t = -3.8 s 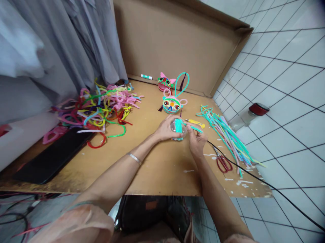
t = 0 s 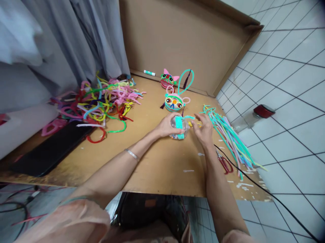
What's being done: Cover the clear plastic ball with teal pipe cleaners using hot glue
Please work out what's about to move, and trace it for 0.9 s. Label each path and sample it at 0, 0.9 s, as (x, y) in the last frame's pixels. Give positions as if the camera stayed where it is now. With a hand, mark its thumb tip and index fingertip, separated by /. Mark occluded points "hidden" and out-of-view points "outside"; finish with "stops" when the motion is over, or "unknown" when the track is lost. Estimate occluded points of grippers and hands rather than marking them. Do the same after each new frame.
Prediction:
left hand: (183, 132)/(181, 118) (185, 141)/(187, 123)
right hand: (192, 121)/(193, 117) (191, 121)/(188, 122)

